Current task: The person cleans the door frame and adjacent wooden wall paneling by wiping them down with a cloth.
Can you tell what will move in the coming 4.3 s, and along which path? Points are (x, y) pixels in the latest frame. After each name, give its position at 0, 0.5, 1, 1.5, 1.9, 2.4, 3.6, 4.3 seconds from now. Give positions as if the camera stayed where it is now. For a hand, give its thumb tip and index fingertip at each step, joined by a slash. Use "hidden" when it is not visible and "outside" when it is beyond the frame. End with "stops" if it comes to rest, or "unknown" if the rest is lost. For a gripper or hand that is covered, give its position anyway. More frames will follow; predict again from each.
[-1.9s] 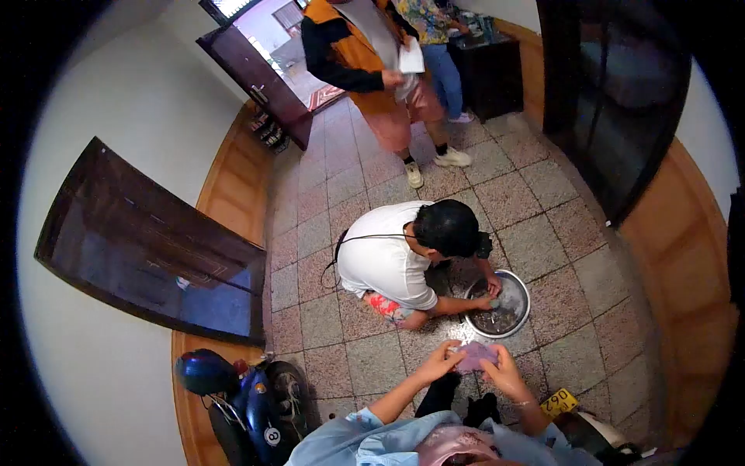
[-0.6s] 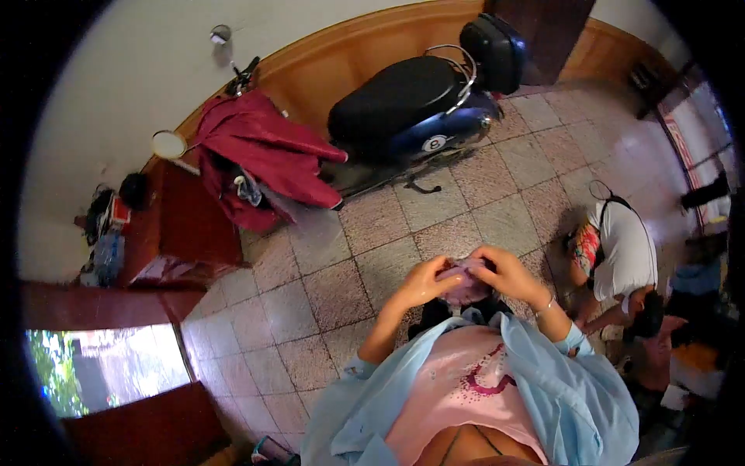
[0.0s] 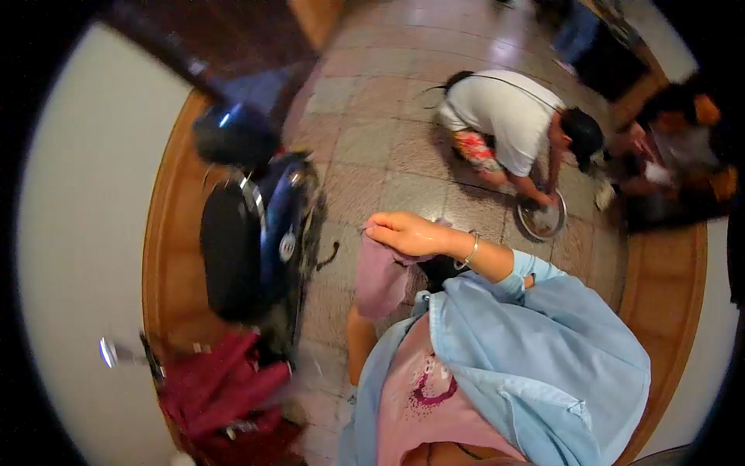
pink-purple cleaning cloth: (382, 274) (382, 87) (306, 75) (266, 77) (227, 74) (208, 104) (213, 119) (216, 113)
left hand: (404, 234)/(410, 222) (395, 81)/(397, 81) (315, 68)/(317, 66) (269, 68)/(268, 68) (232, 66)/(228, 67) (209, 92)/(207, 94) (205, 123)/(204, 126) (211, 110)/(209, 114)
right hand: (369, 231)/(374, 234) (441, 117)/(441, 124) (371, 67)/(370, 74) (305, 44)/(306, 49) (253, 37)/(255, 40) (218, 71)/(220, 73) (210, 78)/(212, 78) (204, 88)/(203, 95)

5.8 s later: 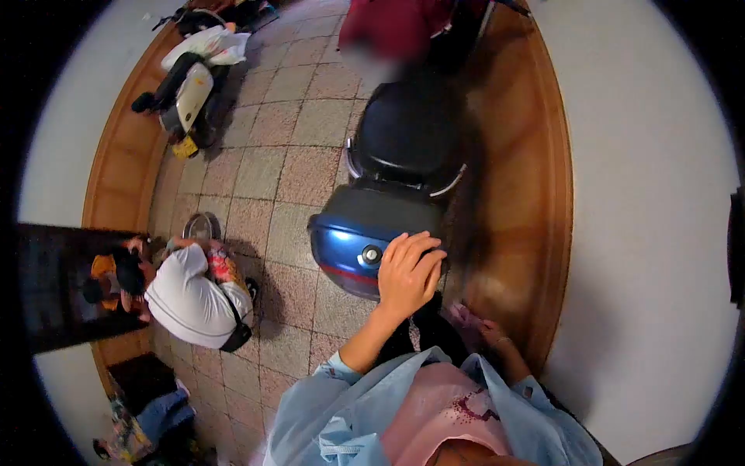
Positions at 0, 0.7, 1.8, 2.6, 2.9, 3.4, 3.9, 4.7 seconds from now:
pink-purple cleaning cloth: (464, 317) (421, 320) hidden (457, 337) (503, 351) (523, 324) (542, 246) (548, 323)
left hand: (437, 259)/(441, 253) (230, 297)/(232, 293) (254, 151)/(260, 150) (353, 252)/(363, 258) (466, 344)/(479, 337) (519, 320)/(528, 325) (554, 278)/(555, 263) (548, 353)/(551, 334)
right hand: (477, 322)/(476, 323) (439, 305)/(431, 299) (445, 297)/(453, 295) (474, 345)/(476, 343) (496, 363)/(499, 359) (526, 366)/(529, 358) (513, 375)/(511, 370) (502, 401)/(500, 396)

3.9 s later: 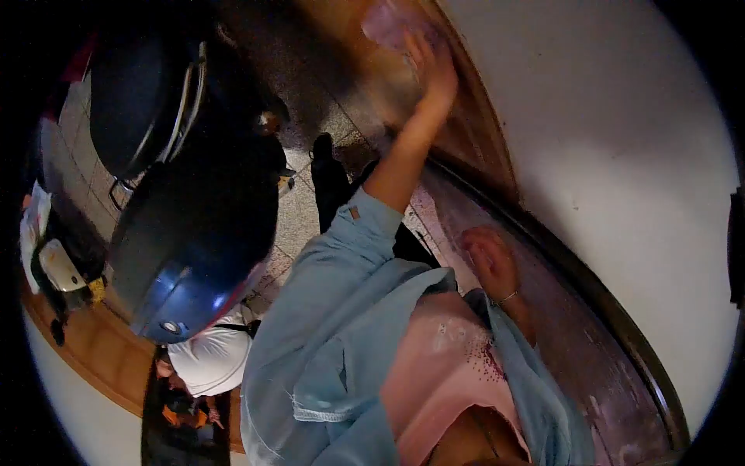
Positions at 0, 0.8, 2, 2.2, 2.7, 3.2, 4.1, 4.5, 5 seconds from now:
pink-purple cleaning cloth: (393, 26) (485, 130) (574, 307) (582, 380) (653, 418) hidden hidden hidden hidden
left hand: (451, 56)/(436, 33) (513, 173)/(500, 144) (566, 333)/(578, 298) (560, 415)/(583, 401) (589, 434)/(599, 435) (604, 383)/(604, 380) (569, 422)/(601, 417) (549, 391)/(583, 384) (541, 434)/(567, 432)
right hand: (476, 245)/(469, 237) (486, 267)/(481, 260) (545, 336)/(560, 304) (566, 386)/(577, 347) (640, 410)/(663, 423) unknown

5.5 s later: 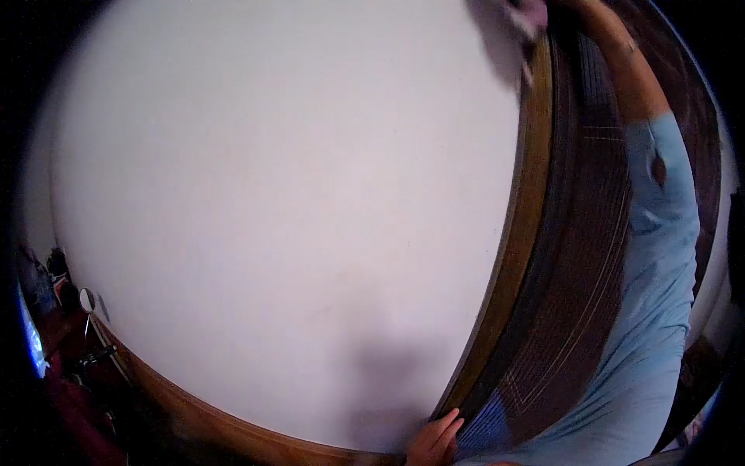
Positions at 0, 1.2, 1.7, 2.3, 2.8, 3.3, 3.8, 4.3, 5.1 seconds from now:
pink-purple cleaning cloth: hidden (439, 441) (475, 407) (514, 380) (437, 460) (439, 458) outside (417, 460) (413, 463)

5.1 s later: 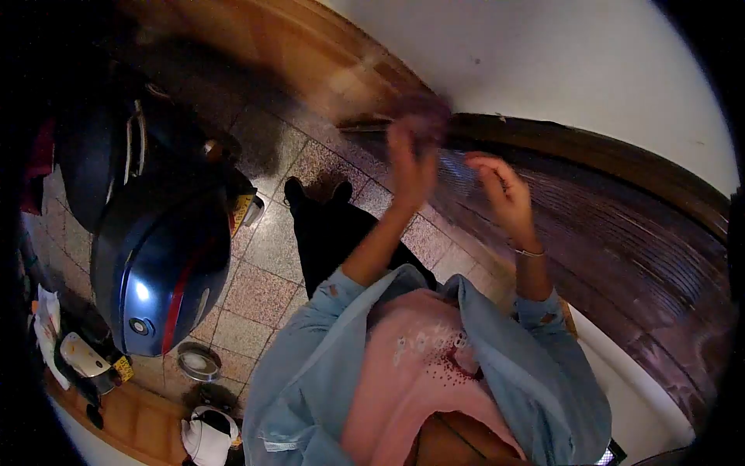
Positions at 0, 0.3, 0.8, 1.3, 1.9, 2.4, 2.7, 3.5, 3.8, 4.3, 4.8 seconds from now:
pink-purple cleaning cloth: (423, 119) (428, 130) (394, 133) (721, 290) (423, 131) (524, 89) (364, 163) (372, 169) (418, 181) (585, 167) (381, 130)
left hand: (425, 131)/(410, 108) (433, 143)/(425, 120) (410, 141)/(400, 131) (449, 136)/(459, 122) (359, 156)/(375, 154) (314, 161)/(327, 157) (301, 167)/(313, 164) (368, 181)/(365, 166) (414, 199)/(425, 190) (393, 176)/(409, 177) (330, 185)/(344, 185)
right hand: (484, 166)/(474, 158) (497, 169)/(488, 161) (500, 169)/(491, 159) unknown

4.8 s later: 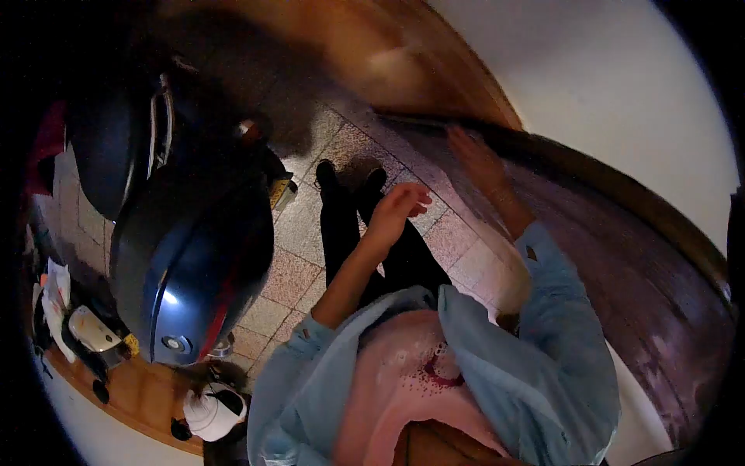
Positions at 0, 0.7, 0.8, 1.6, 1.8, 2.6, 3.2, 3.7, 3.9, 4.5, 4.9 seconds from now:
pink-purple cleaning cloth: (458, 134) (400, 125) (448, 122) (430, 102) (425, 96) (459, 65) (390, 0) (348, 43) (397, 71) (375, 90) (366, 102)
left hand: (413, 192)/(425, 192) (420, 138)/(415, 117) (468, 145)/(459, 117) (455, 103)/(421, 84) (466, 109)/(434, 87) (509, 87)/(486, 58) (475, 33)/outside (386, 37)/(360, 32) (446, 75)/(409, 58) (405, 96)/(387, 87) (374, 95)/(363, 92)
right hand: (465, 155)/(451, 134) (459, 164)/(456, 141) (490, 173)/(488, 155) (506, 162)/(497, 148) (498, 149)/(491, 137) (511, 87)/(503, 78) (496, 93)/(490, 79) (476, 92)/(474, 75) (474, 125)/(471, 110) (414, 176)/(414, 163) (404, 181)/(407, 171)

